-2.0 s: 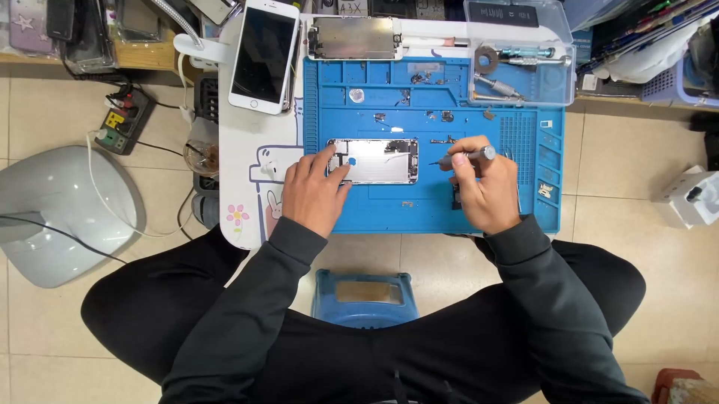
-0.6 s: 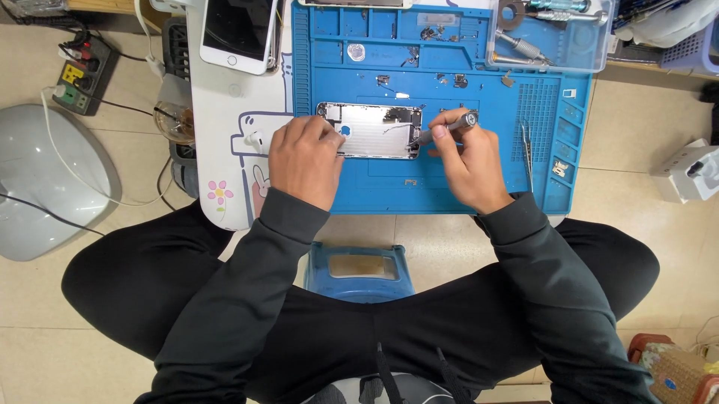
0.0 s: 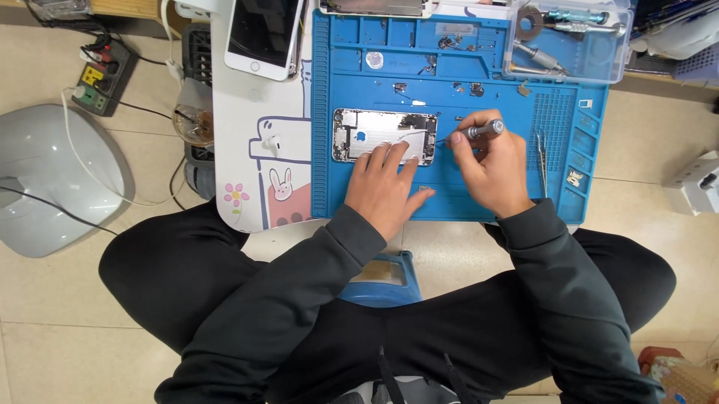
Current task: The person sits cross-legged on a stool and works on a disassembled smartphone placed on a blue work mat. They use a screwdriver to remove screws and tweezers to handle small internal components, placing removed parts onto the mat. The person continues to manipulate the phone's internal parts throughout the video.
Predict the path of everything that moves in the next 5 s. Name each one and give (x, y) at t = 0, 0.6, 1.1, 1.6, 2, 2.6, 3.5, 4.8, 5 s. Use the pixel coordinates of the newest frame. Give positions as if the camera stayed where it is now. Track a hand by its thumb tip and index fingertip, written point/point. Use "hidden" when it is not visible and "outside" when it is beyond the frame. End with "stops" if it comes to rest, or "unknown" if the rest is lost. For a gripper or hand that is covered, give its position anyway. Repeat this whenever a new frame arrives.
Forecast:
silver precision screwdriver: (476, 132) (476, 130) (463, 140) (461, 144) (454, 153) (455, 155) stops
left hand: (431, 191)/(414, 163) (431, 194)/(423, 156) (429, 196)/(423, 157) (428, 197)/(423, 157) (425, 202)/(423, 157) stops
right hand: (458, 132)/(464, 130) (459, 131)/(463, 130) (445, 142)/(449, 140) (443, 147)/(447, 143) (438, 150)/(441, 152) (443, 153)/(447, 151) (454, 154)/(448, 154) (445, 160)/(449, 149) (441, 162)/(446, 151)

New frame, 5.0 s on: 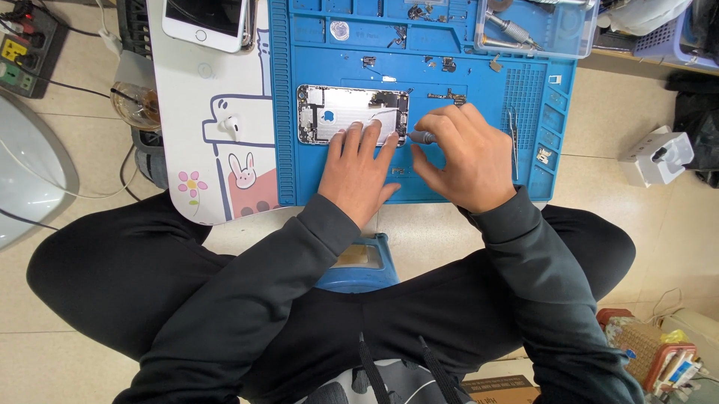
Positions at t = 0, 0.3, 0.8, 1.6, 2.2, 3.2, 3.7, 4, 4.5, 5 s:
silver precision screwdriver: (424, 137) (423, 139) (427, 135) (431, 136) (578, 17) (534, 28) stops
metal tweezers: (515, 140) (515, 140) (515, 140) (515, 140) (515, 140) (543, 124) (525, 105) (467, 117) (453, 123) (447, 125)
left hand: (396, 185)/(394, 139) (395, 185)/(393, 140) (395, 184)/(393, 141) (395, 184)/(393, 141) (399, 184)/(392, 135) (401, 202)/(395, 135) stops
right hand: (413, 141)/(419, 130) (417, 142)/(417, 134) (417, 140)/(422, 126) (422, 137)/(427, 125) (560, 14)/(572, 8) (526, 122)/(534, 122) (490, 98)/(507, 66) (428, 121)/(421, 119) (427, 121)/(416, 127) (421, 125)/(414, 129)

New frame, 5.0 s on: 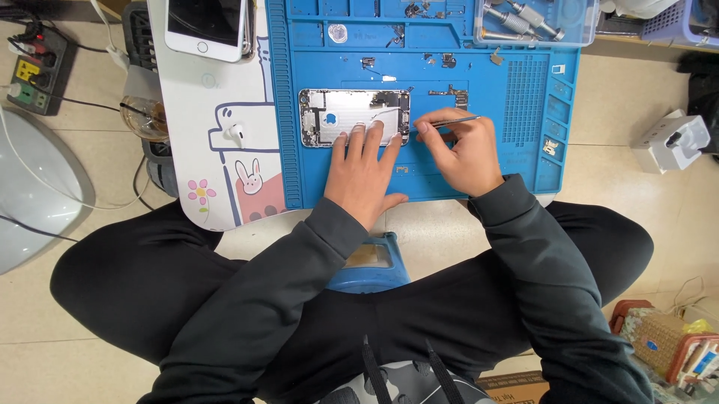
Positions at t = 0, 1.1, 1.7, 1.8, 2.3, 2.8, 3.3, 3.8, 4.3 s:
metal tweezers: (446, 123) (443, 120) (445, 123) (444, 123) (446, 123) (458, 119) (473, 127) (494, 121) (486, 182)
left hand: (404, 199)/(397, 139) (406, 199)/(398, 139) (402, 194)/(397, 140) (401, 195)/(397, 141) (400, 196)/(397, 141) (397, 191)/(393, 141) (401, 146)/(409, 143) (406, 144)/(410, 141) (411, 146)/(413, 141)
right hand: (423, 123)/(416, 128) (420, 121)/(414, 129) (424, 121)/(416, 131) (423, 122)/(415, 131) (424, 121)/(417, 134) (430, 121)/(421, 133) (431, 130)/(419, 146) (456, 123)/(439, 136) (439, 156)/(436, 155)

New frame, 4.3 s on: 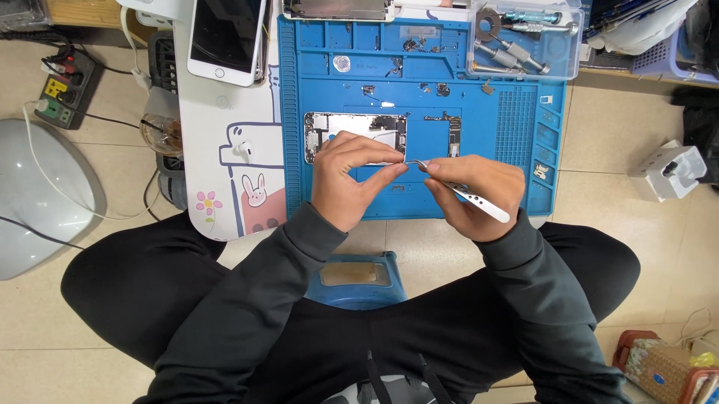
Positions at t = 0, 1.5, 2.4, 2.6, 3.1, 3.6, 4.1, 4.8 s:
metal tweezers: (465, 195) (405, 209) (498, 167) (468, 126) (428, 138) (423, 141) (423, 142) (441, 151)
left hand: (403, 164)/(404, 159) (361, 175)/(371, 165) (377, 178)/(379, 168) (380, 173)/(383, 164) (391, 182)/(395, 159) (390, 184)/(388, 159) (379, 173)/(384, 150) (389, 166)/(389, 152)
right hand: (428, 173)/(424, 171) (388, 202)/(384, 202) (468, 158)/(463, 162) (433, 130)/(438, 132) (412, 141)/(414, 143) (413, 143)/(413, 143) (413, 144)/(414, 146) (409, 153)/(405, 158)

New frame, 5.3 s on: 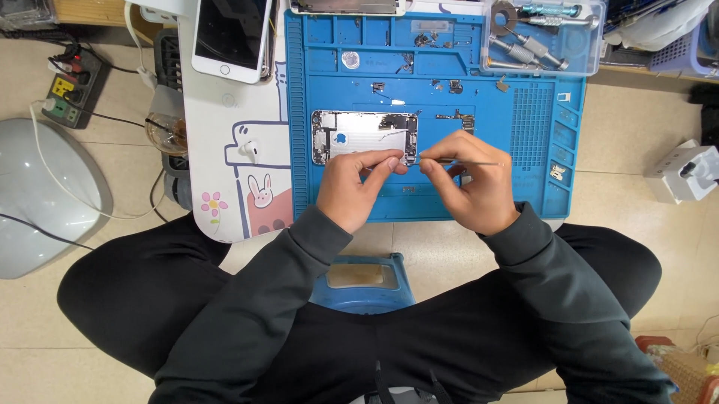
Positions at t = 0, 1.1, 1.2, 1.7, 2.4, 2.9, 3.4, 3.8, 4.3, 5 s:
metal tweezers: (456, 162) (441, 171) (445, 176) (426, 183) (413, 189) (465, 166) (535, 144) (538, 152) (537, 136) (537, 153)
tiny dark phone component: (401, 162) (405, 167) (408, 170) (395, 184) (387, 193) stops
left hand: (393, 158)/(404, 151) (392, 168)/(400, 161) (396, 173)/(403, 164) (372, 164)/(380, 156) (368, 165)/(375, 160) (365, 160)/(379, 156) (400, 163)/(406, 154) (398, 158)/(399, 163) (359, 183)/(364, 185) outside
right hand: (425, 158)/(421, 161) (412, 169)/(409, 170) (416, 173)/(412, 175) (406, 181)/(404, 184) (397, 189)/(397, 190) (432, 162)/(429, 159) (534, 145)/(526, 129) (538, 161)/(532, 138) (541, 153)/(550, 145) outside

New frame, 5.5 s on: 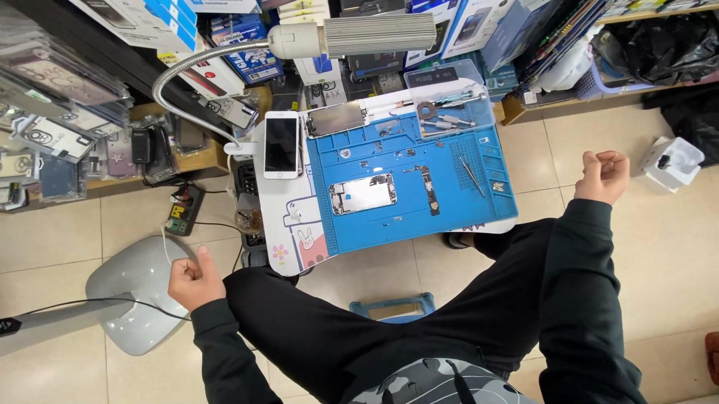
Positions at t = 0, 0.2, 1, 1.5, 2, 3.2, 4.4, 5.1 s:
left hand: (201, 249)/(199, 276) (203, 241)/(201, 271) (218, 276)/(222, 283) (289, 292)/(291, 309) (414, 284)/(412, 285) (409, 280)/(403, 283) (410, 296)/(404, 288) (405, 282)/(389, 283)
right hand: (592, 155)/(598, 161) (602, 150)/(603, 180) (562, 183)/(565, 215) (550, 222)/(554, 250) (400, 263)/(382, 270) (394, 280)/(399, 270) (375, 273)/(381, 278) (402, 257)/(427, 267)

